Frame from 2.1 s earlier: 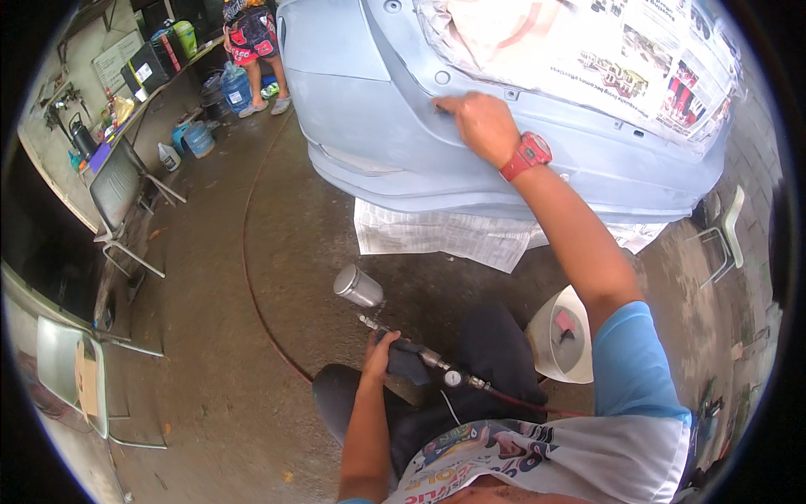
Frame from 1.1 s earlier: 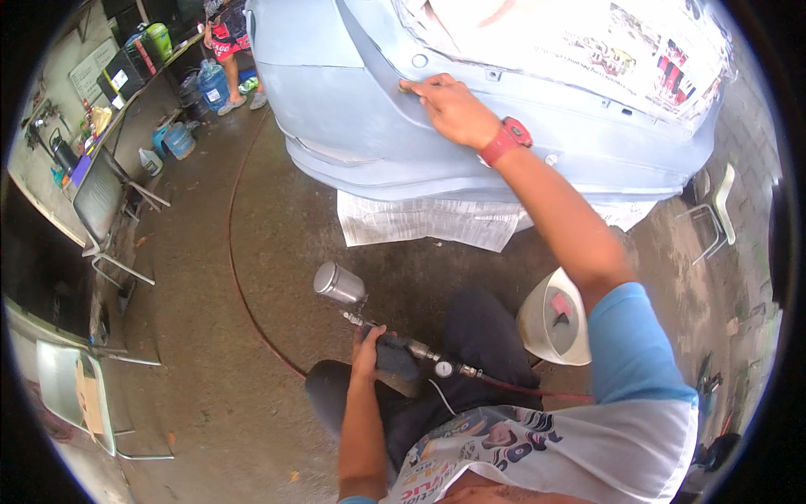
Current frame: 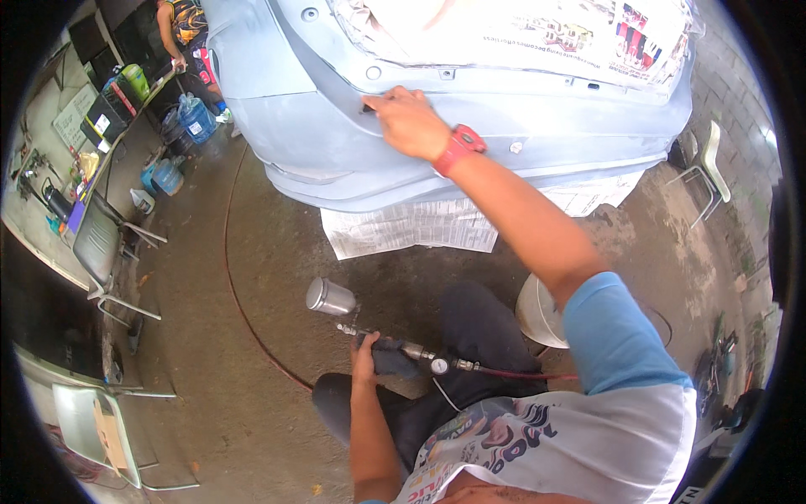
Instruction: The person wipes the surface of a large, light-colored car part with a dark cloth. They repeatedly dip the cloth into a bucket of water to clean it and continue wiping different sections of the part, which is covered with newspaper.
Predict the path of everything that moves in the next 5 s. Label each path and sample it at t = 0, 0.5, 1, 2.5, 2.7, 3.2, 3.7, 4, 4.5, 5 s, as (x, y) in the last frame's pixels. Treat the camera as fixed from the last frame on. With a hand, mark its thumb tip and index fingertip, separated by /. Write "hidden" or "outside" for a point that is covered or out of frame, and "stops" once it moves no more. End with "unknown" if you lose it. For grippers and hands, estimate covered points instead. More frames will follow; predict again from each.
small dark piece of sandpaper: (368, 106) (366, 110) (364, 102) (345, 70) (352, 59) (342, 5) outside outside (336, 13) (341, 19)
right hand: (384, 116)/(362, 100) (387, 119)/(361, 105) (389, 113)/(364, 98) (353, 72)/(341, 62) (361, 41)/(361, 32) outside outside (319, 5)/outside (327, 16)/(337, 9) (333, 25)/(345, 18)

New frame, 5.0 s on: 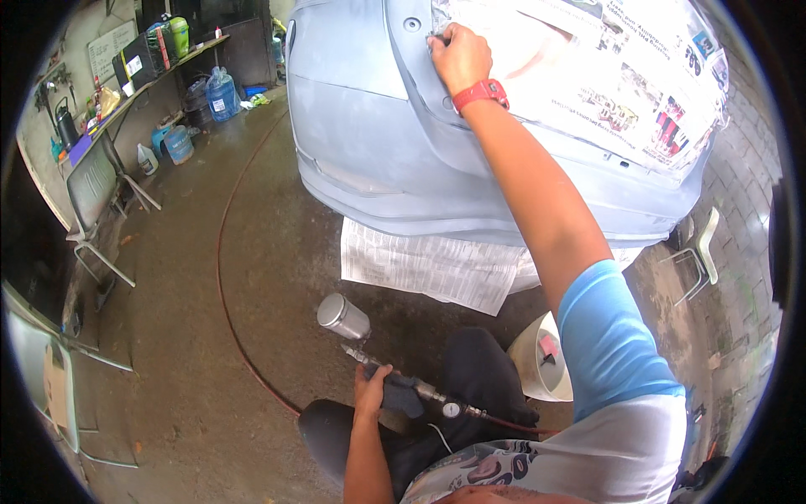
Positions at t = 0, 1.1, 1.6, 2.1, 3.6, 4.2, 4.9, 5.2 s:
small dark piece of sandpaper: (440, 39) (439, 77) (424, 32) (410, 50) (423, 31) (415, 48) (415, 31) (407, 25)
right hand: (430, 42)/(442, 40) (438, 87)/(449, 68) (425, 48)/(425, 28) (428, 76)/(424, 41) (428, 76)/(430, 35) (424, 83)/(425, 41) (424, 73)/(425, 31) (418, 58)/(421, 18)

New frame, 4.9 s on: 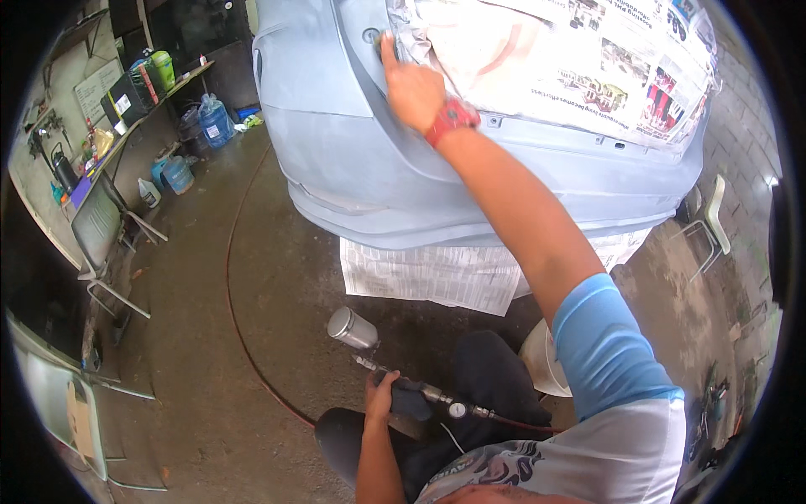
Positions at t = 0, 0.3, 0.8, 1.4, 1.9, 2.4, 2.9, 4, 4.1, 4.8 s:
small dark piece of sandpaper: (383, 42) (373, 38) (367, 21) (367, 20) (429, 125) (429, 103) (389, 0) (391, 21) (386, 12) (392, 17)
right hand: (398, 83)/(393, 41) (389, 70)/(386, 28) (383, 58)/(381, 19) (382, 55)/(380, 16) (433, 125)/(434, 108) (432, 91)/(436, 82) (385, 5)/outside (391, 13)/(393, 15) (389, 5)/(391, 7) (388, 15)/(393, 14)

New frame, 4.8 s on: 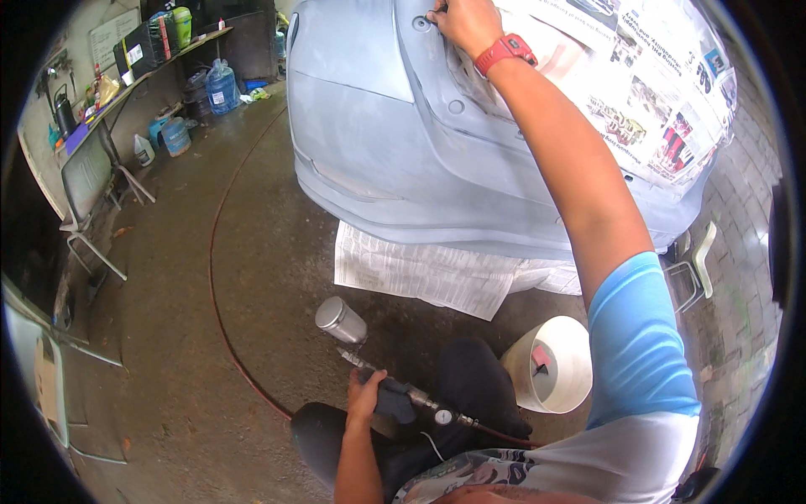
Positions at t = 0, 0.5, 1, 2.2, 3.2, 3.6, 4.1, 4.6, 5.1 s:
small dark piece of sandpaper: (440, 9) (438, 10) outside (473, 94) (412, 70) (412, 42) (407, 46) (410, 27) (407, 49)
right hand: (436, 5)/(442, 6) (435, 4)/(442, 6) outside (492, 84)/(485, 69) (432, 93)/(425, 59) (425, 63)/(423, 31) (428, 74)/(422, 42) (423, 74)/(427, 33) (418, 82)/(425, 40)

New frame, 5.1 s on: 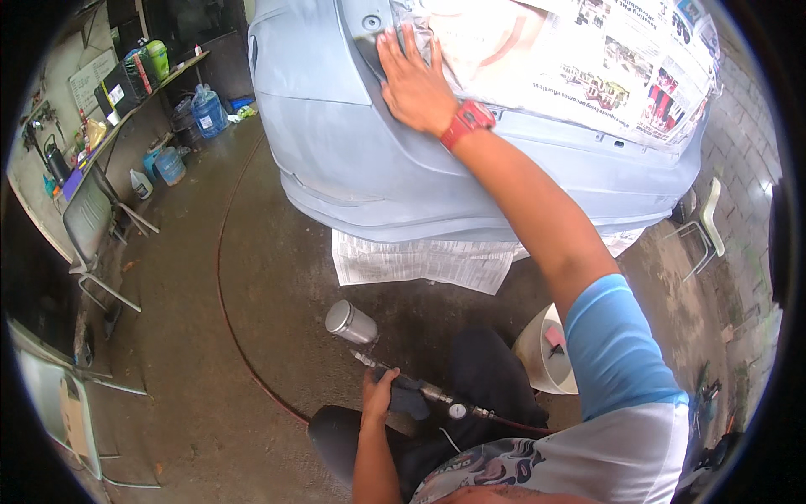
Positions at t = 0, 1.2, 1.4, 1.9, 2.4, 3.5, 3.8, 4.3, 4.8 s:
metal spray gun with air hose: (368, 359) (370, 357) (367, 356) (369, 357) (362, 353) (560, 325) (574, 328) stops
dark cloth: (407, 399) (409, 398) (407, 397) (407, 398) (399, 393) (485, 239) outside outside outside
small dark piece of sandpaper: (369, 49) (375, 47) (366, 40) (356, 26) (569, 307) hidden hidden hidden hidden
left hand: (398, 367)/(378, 364) (397, 369)/(375, 366) (398, 367)/(376, 364) (401, 368)/(378, 362) (388, 364)/(376, 358) (522, 185)/(461, 167) outside outside outside
right hand: (386, 79)/(385, 37) (390, 82)/(390, 37) (384, 73)/(382, 30) (379, 54)/(377, 15) (578, 320)/(575, 298) (555, 356)/(557, 314) (566, 356)/(575, 315) (565, 356)/(573, 321) (565, 357)/(568, 329)

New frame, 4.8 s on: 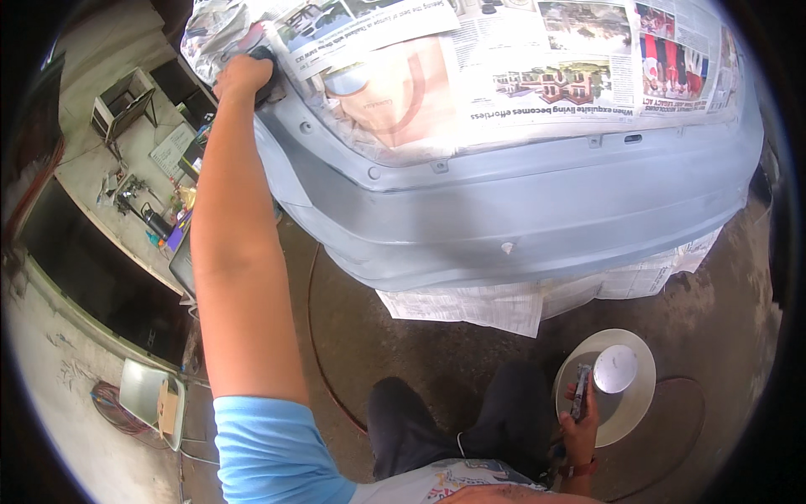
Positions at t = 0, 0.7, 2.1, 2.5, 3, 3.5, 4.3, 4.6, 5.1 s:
metal spray gun with air hose: (586, 387) (577, 387) (584, 385) (580, 386) (577, 385) (569, 386) (578, 391) stops
dark cloth: (261, 67) (273, 91) (267, 110) (302, 125) (359, 178) (517, 194) (348, 175) (455, 192) (348, 189)
left hand: (263, 66)/(246, 63) (263, 92)/(261, 74) (271, 120)/(267, 101) (305, 136)/(296, 111) (375, 187)/(368, 177) (536, 205)/(518, 196) (377, 185)/(364, 176) (456, 205)/(452, 186) (361, 205)/(357, 184)

